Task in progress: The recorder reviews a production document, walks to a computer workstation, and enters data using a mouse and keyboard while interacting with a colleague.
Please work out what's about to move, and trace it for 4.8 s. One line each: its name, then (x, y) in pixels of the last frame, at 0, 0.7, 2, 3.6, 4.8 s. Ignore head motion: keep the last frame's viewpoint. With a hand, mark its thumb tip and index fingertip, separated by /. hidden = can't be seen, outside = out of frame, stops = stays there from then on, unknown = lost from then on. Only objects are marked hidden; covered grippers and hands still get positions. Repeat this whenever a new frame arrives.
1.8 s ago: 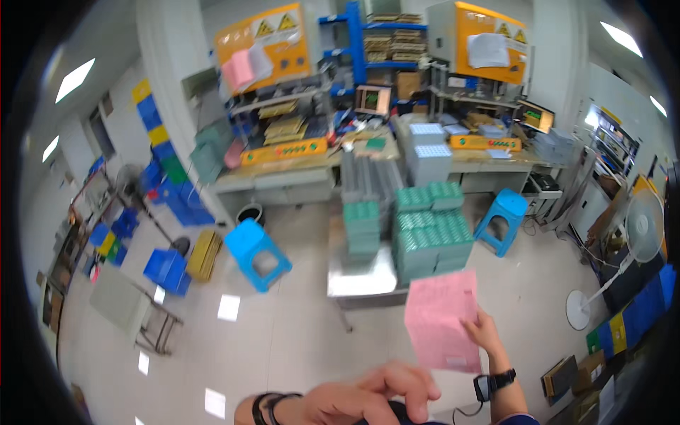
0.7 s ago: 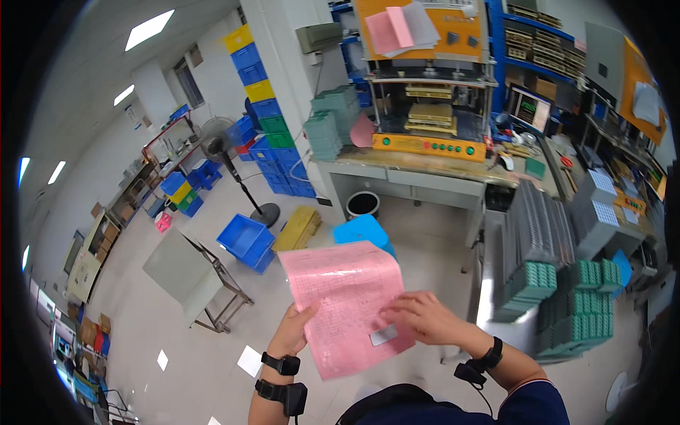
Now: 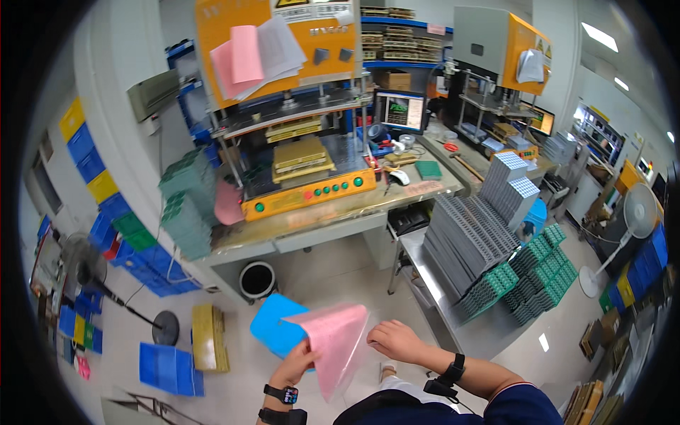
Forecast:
pink document in plastic sleeve: (334, 342) (380, 207) (429, 182) (427, 143) (426, 164)
small white label: hidden hidden hidden (418, 154) (385, 159)
left hand: (318, 348)/(318, 334) (371, 200)/(377, 200) (420, 211)/(425, 202) (415, 154)/(416, 156) (387, 149)/(393, 161)
right hand: (373, 346)/(372, 342) (394, 242)/(393, 234) (438, 200)/(440, 202) (421, 151)/(418, 150) (449, 155)/(448, 155)

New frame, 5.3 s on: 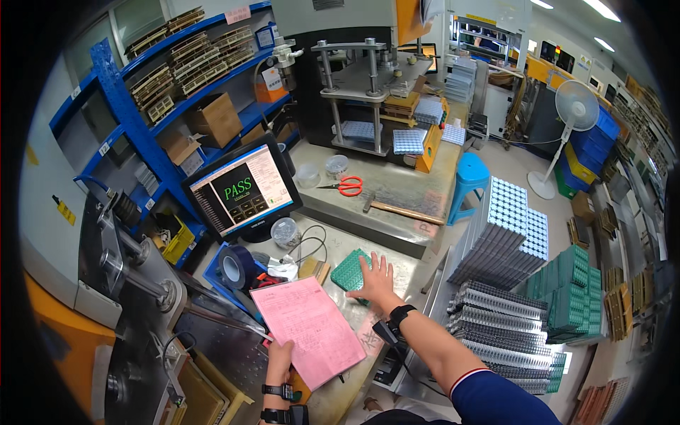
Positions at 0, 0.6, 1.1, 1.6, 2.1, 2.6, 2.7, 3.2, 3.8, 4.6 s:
pink document in plastic sleeve: (309, 330) (317, 329) (324, 265) (343, 281) (348, 277) hidden hidden hidden hidden hidden
small stack of green circuit boards: (353, 274) (352, 273) (377, 289) (365, 252) (372, 271) hidden hidden hidden hidden hidden
left hand: (294, 341)/(293, 331) (295, 331)/(294, 320) (280, 284)/(281, 273) (333, 294)/(335, 291) (304, 328)/(321, 325) (372, 335)/(387, 337) (396, 339)/(409, 342) (535, 393)/(537, 394) unknown
right hand: (352, 293)/(363, 258) (356, 301)/(358, 264) (365, 272)/(371, 253) (369, 279)/(377, 246) (336, 277)/(341, 277) (480, 371)/(478, 367) (508, 398)/(503, 398) outside unknown

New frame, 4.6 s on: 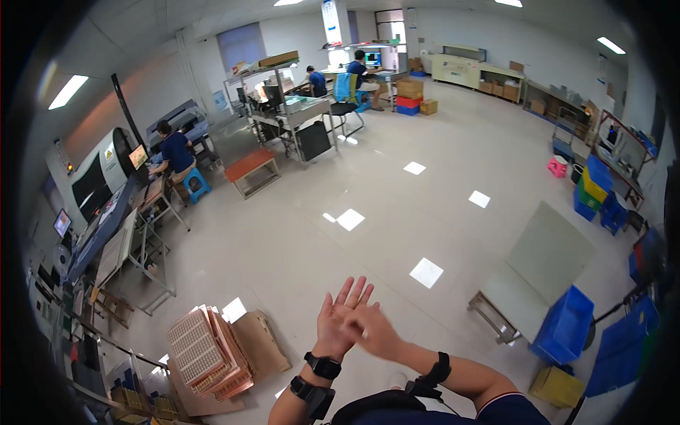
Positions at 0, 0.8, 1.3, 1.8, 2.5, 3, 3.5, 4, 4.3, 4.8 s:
left hand: (334, 294)/(353, 278) (345, 150)/(358, 150) (328, 128)/(337, 128) (310, 114)/(314, 116) (325, 94)/(326, 94) (326, 92)/(327, 91) (322, 92)/(322, 92) (315, 93)/(316, 93) (316, 89)/(316, 89) (353, 76)/(353, 77)
right hand: (345, 324)/(349, 317) (343, 158)/(346, 152) (334, 129)/(332, 124) (417, 164)/(419, 167) (364, 103)/(364, 104) (385, 111)/(386, 113) (369, 95)/(372, 97) (365, 93)/(368, 95) (368, 93)/(369, 95) (393, 115)/(395, 117)

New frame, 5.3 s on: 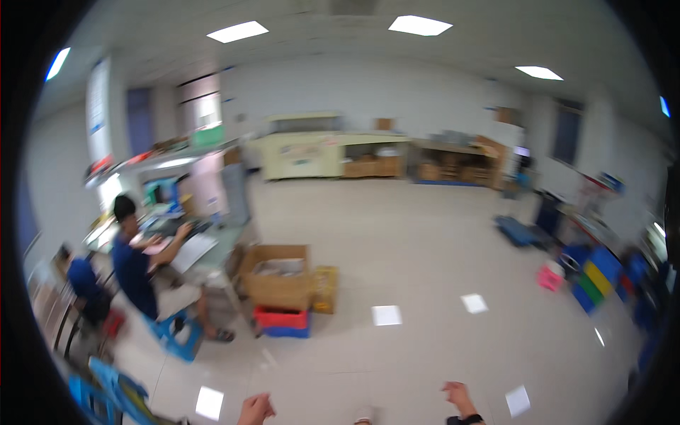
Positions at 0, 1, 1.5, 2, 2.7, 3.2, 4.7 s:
left hand: (266, 395)/(268, 404) (359, 317)/(357, 327) (413, 222)/(414, 222) (408, 223)/(406, 224) (441, 178)/(439, 181) (442, 168)/(442, 169) (495, 171)/(496, 171)
right hand: (444, 388)/(443, 387) (486, 263)/(484, 260) (488, 278)/(489, 278) (472, 223)/(472, 224) (470, 178)/(469, 179) (472, 163)/(472, 165) (520, 201)/(521, 202)

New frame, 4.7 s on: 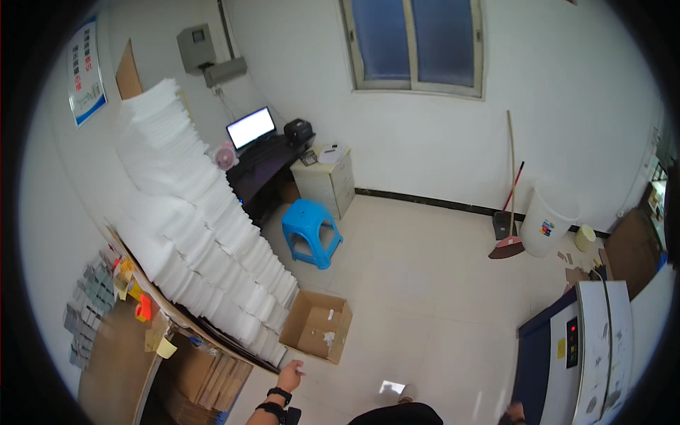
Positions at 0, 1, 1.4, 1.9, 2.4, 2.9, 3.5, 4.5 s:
left hand: (277, 377)/(283, 370) (320, 170)/(330, 172) (292, 175)/(300, 178) (256, 180)/(249, 174) (253, 182)/(244, 177) (260, 183)/(247, 180) (247, 179)/(239, 181) unknown
right hand: (480, 413)/(484, 412) (323, 173)/(316, 168) (301, 186)/(296, 181) (318, 172)/(314, 166) (317, 170)/(314, 163) (319, 176)/(315, 168) (283, 148)/(282, 140) (282, 148)/(281, 141)

